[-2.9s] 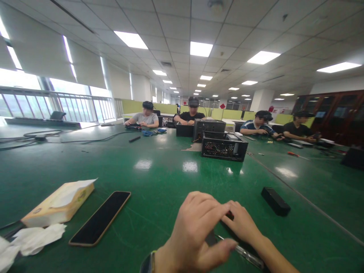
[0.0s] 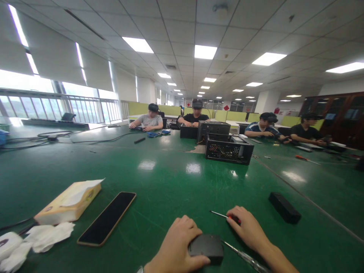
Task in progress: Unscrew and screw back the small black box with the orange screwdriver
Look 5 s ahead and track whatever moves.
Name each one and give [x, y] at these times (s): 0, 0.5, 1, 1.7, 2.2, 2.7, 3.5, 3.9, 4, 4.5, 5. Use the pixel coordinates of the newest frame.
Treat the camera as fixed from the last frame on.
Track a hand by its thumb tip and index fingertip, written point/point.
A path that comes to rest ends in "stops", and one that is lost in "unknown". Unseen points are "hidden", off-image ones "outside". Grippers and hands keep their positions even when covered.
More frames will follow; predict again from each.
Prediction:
small black box: [204, 249] [209, 251] [214, 250] stops
orange and black screwdriver: [229, 218] [238, 223] stops
left hand: [212, 268]/[205, 241] [213, 261]/[208, 240] [214, 260]/[210, 242] [211, 259]/[208, 242] [211, 260]/[209, 241] [213, 260]/[208, 241] [214, 260]/[206, 241] [214, 260]/[205, 242] [214, 260]/[205, 242] [211, 263]/[202, 242] [213, 264]/[203, 241]
right hand: [227, 218]/[227, 220] [221, 232]/[219, 224] [215, 267]/[211, 240] [216, 263]/[212, 241] [216, 264]/[212, 240] [217, 263]/[212, 240] [218, 261]/[214, 239] [218, 262]/[215, 241] [217, 264]/[215, 240] [220, 264]/[215, 240] [220, 262]/[215, 239]

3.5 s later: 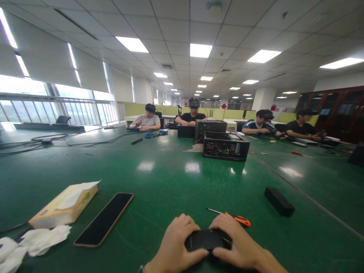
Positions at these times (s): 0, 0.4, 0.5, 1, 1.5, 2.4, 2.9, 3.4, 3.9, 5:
orange and black screwdriver: [233, 218] [233, 218] [233, 218] [233, 218] [233, 218] [233, 218] [230, 217] [230, 216] [229, 216] [233, 209]
clear-handled tester screwdriver: [238, 250] [238, 250] [238, 250] [238, 250] [238, 250] [238, 250] [238, 250] [249, 256] [244, 249] [244, 249]
left hand: [210, 254]/[202, 237] [209, 255]/[201, 238] [210, 255]/[201, 238] [207, 257]/[199, 238] [208, 258]/[199, 237] [207, 261]/[198, 237] [207, 260]/[198, 237] [205, 256]/[199, 237] [205, 252]/[200, 236] [204, 255]/[199, 238]
right hand: [213, 255]/[210, 234] [213, 256]/[211, 236] [213, 258]/[211, 236] [216, 258]/[211, 235] [216, 256]/[211, 234] [217, 258]/[212, 235] [227, 228]/[231, 230] [237, 241]/[237, 245] [234, 222]/[231, 216] [242, 196]/[238, 192]

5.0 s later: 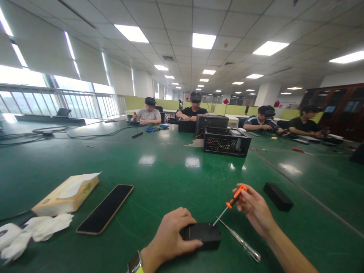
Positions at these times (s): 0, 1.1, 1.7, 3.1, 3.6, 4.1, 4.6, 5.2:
orange and black screwdriver: [232, 202] [230, 203] [218, 198] [220, 197] [220, 195] [219, 197] [219, 203] [222, 202]
right hand: [241, 191]/[238, 186] [240, 195]/[237, 186] [220, 190]/[217, 183] [221, 188]/[219, 181] [222, 186]/[219, 180] [221, 188]/[218, 181] [220, 199]/[217, 191] [226, 198]/[217, 185]

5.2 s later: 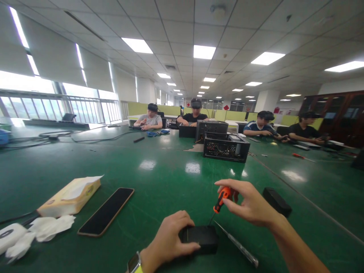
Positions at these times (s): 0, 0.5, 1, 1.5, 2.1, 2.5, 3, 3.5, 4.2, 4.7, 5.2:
orange and black screwdriver: [220, 204] [222, 208] [225, 211] [223, 210] [219, 205] [214, 211] [211, 216] [211, 216] [213, 221] [217, 223] [217, 223]
left hand: [201, 250]/[196, 233] [202, 250]/[196, 232] [201, 251]/[196, 232] [203, 254]/[196, 231] [202, 249]/[197, 231] [205, 259]/[197, 232] [204, 255]/[197, 232] [204, 255]/[197, 232] [204, 252]/[197, 232] stops
right hand: [223, 201]/[215, 188] [223, 202]/[216, 187] [220, 205]/[216, 190] [220, 205]/[216, 191] [222, 201]/[216, 188] [218, 205]/[215, 195] [215, 208]/[210, 199] [215, 210]/[211, 199] [215, 218]/[210, 203] [217, 217]/[212, 202] [217, 221]/[213, 206]

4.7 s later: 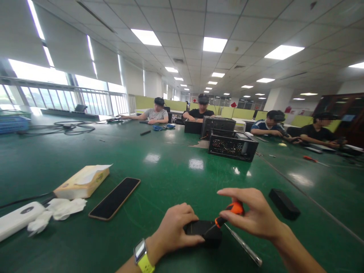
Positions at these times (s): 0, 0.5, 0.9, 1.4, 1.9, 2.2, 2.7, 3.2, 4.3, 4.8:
orange and black screwdriver: [223, 218] [223, 219] [222, 216] [220, 215] [229, 200] [229, 208] [228, 212] stops
clear-handled tester screwdriver: [242, 243] [242, 243] [242, 243] [242, 243] [242, 243] [242, 243] [242, 243] [245, 243] [240, 231] [239, 235]
right hand: [223, 213]/[218, 197] [223, 217]/[219, 201] [224, 213]/[219, 199] [227, 214]/[217, 201] [234, 194]/[230, 194] [235, 210]/[233, 207] [235, 226]/[238, 223] [244, 246]/[243, 248] [236, 231]/[237, 236] [234, 222]/[238, 226]

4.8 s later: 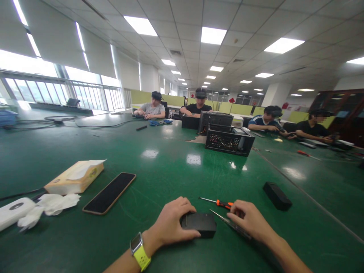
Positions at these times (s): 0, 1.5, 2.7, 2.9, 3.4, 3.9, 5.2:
orange and black screwdriver: [223, 205] [235, 203] [234, 204] [232, 200] [212, 193] [215, 195] [221, 197]
right hand: [228, 214]/[232, 218] [246, 197]/[242, 197] [246, 199]/[242, 199] [241, 194]/[238, 194] [211, 190]/[205, 179] [217, 185]/[209, 181] [219, 184]/[221, 187]

